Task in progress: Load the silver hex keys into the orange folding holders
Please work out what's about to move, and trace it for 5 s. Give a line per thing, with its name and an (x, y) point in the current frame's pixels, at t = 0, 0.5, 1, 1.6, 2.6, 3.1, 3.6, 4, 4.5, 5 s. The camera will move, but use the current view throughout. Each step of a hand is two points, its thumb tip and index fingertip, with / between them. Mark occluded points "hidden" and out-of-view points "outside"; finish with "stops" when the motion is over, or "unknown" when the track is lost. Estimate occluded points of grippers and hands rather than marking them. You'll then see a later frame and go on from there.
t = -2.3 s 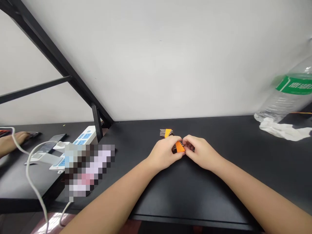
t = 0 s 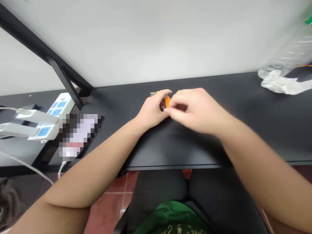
orange hex key holder: (167, 101) (170, 106) (168, 105) (171, 108) (169, 101) (166, 102) (169, 105) (170, 106) (167, 105) (167, 106)
medium silver hex key: hidden (176, 104) (179, 111) hidden (180, 111) stops
small silver hex key: hidden hidden hidden (176, 104) (183, 109) stops
thin silver hex key: hidden hidden hidden hidden hidden hidden hidden (173, 101) (174, 99) (181, 106)
right hand: (168, 114)/(173, 117) (178, 108)/(175, 104) (188, 110)/(186, 112) (178, 108)/(176, 105) unknown

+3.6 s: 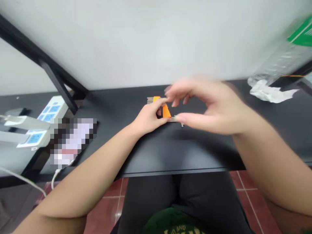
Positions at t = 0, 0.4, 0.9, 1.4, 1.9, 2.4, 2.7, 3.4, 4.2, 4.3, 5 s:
orange hex key holder: (166, 112) (167, 112) (165, 111) (165, 112) (165, 111) (166, 112) (165, 111) (165, 110) (164, 111) (165, 108) (159, 104)
largest silver hex key: (174, 120) (174, 120) (174, 120) (174, 120) (174, 120) (174, 120) (174, 120) (174, 120) (174, 120) (172, 118) (170, 109)
thin silver hex key: hidden (171, 108) (171, 106) (178, 113) hidden hidden hidden hidden hidden hidden hidden
thinnest silver hex key: hidden hidden hidden hidden hidden (172, 104) (182, 104) (180, 108) hidden hidden hidden
left hand: (169, 118)/(170, 100) (170, 118)/(172, 103) (167, 116)/(170, 104) (167, 118)/(167, 105) (168, 117)/(168, 102) (169, 120)/(171, 104) (169, 119)/(169, 104) (168, 117)/(168, 103) (168, 116)/(168, 102) (167, 115)/(168, 100) (161, 110)/(164, 99)

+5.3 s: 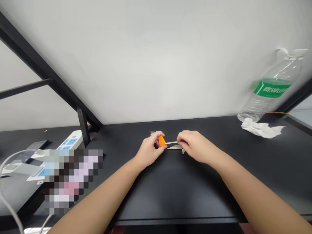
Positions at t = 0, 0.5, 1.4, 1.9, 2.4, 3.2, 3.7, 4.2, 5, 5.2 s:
orange hex key holder: (161, 141) (162, 140) (164, 143) (164, 143) (162, 143) (163, 143) (165, 146) stops
largest silver hex key: (172, 143) (173, 140) (169, 150) (169, 149) (167, 149) (168, 148) (168, 156) (167, 153) stops
large silver hex key: (175, 149) (175, 149) (175, 149) (174, 147) (176, 149) (170, 144) (162, 151) hidden hidden hidden
medium silver hex key: hidden hidden hidden hidden hidden hidden hidden (179, 148) (172, 148) (173, 146)
left hand: (166, 145)/(165, 136) (166, 146)/(165, 139) (165, 150)/(169, 136) (166, 149)/(169, 137) (163, 147)/(168, 135) (165, 149)/(168, 138) (166, 152)/(172, 142) (165, 152)/(170, 137) stops
right hand: (183, 140)/(183, 146) (184, 139)/(182, 144) (184, 147)/(184, 150) (186, 146)/(185, 151) (186, 148)/(185, 151) (182, 146)/(180, 151) (167, 147)/(173, 150) (188, 151)/(187, 154) (182, 150)/(182, 154) (182, 150)/(181, 154)

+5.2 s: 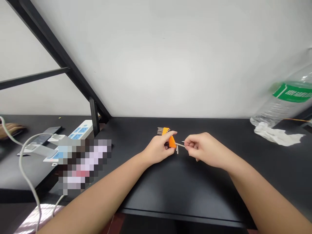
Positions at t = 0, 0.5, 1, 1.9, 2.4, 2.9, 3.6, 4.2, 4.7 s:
medium silver hex key: hidden hidden hidden (185, 143) (179, 145) (180, 143) (179, 146) (176, 143) hidden
left hand: (172, 149)/(177, 135) (173, 150)/(178, 138) (172, 148)/(176, 134) (171, 147)/(175, 130) (171, 149)/(177, 131) (171, 150)/(177, 131) (175, 152)/(181, 134) (172, 148)/(173, 127) (174, 148)/(175, 139)
right hand: (190, 150)/(189, 153) (182, 142)/(184, 147) (182, 138)/(181, 142) (194, 147)/(193, 149) (187, 147)/(187, 151) (189, 146)/(186, 149) (175, 142)/(179, 145) (175, 144)/(177, 145) (194, 144)/(193, 148)

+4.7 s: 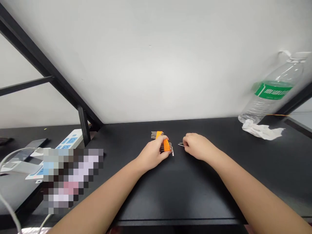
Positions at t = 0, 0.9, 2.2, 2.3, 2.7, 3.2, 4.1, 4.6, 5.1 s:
orange hex key holder: (166, 146) (168, 147) (167, 149) (168, 149) (164, 143) (164, 145) (167, 146) (170, 154) (168, 149)
largest silver hex key: (173, 153) (174, 155) (174, 157) (174, 157) (170, 151) (168, 153) (172, 155) (175, 161) (172, 157)
small silver hex key: (182, 145) (174, 145) (172, 147) (171, 147) hidden hidden hidden hidden hidden
thin silver hex key: hidden hidden hidden hidden hidden (182, 146) (173, 144) (173, 149) hidden
left hand: (169, 153)/(169, 143) (169, 152)/(171, 140) (168, 153)/(169, 144) (168, 153)/(170, 146) (163, 149)/(166, 139) (163, 149)/(167, 138) (166, 151)/(170, 140) (169, 156)/(174, 149) (167, 153)/(172, 143)
right hand: (189, 147)/(188, 151) (182, 147)/(181, 150) (172, 145)/(172, 147) (170, 146)/(172, 149) (174, 146)/(168, 142) (192, 147)/(190, 150) (183, 148)/(182, 150) (171, 147)/(176, 148) (184, 144)/(187, 146)

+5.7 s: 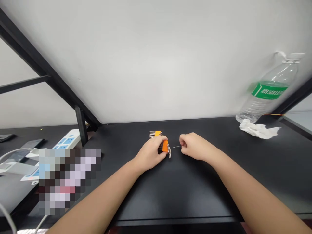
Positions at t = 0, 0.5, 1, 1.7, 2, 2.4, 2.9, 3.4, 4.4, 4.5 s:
orange hex key holder: (165, 146) (165, 147) (165, 146) (166, 148) (166, 151) (165, 148) (165, 146) (168, 145) (184, 136) hidden
yellow-orange holder with hex keys: (157, 134) (157, 134) (157, 134) (157, 134) (157, 134) (157, 134) (157, 134) (157, 134) (158, 141) (160, 140)
thinnest silver hex key: (177, 147) (172, 142) (172, 140) (172, 143) (171, 145) hidden hidden hidden hidden hidden
left hand: (164, 152)/(168, 142) (165, 152)/(167, 141) (165, 152)/(167, 142) (166, 152)/(168, 143) (167, 154)/(171, 150) (167, 153)/(169, 152) (166, 150)/(168, 144) (167, 147)/(167, 140) (159, 146)/(161, 137) (162, 148)/(163, 138)
right hand: (186, 148)/(185, 149) (180, 144)/(179, 144) (179, 144)/(178, 145) (179, 146)/(178, 146) (172, 146)/(173, 146) (169, 149)/(169, 151) (168, 148)/(166, 146) (170, 148)/(170, 148) (186, 133)/(184, 134) (177, 141)/(172, 136)

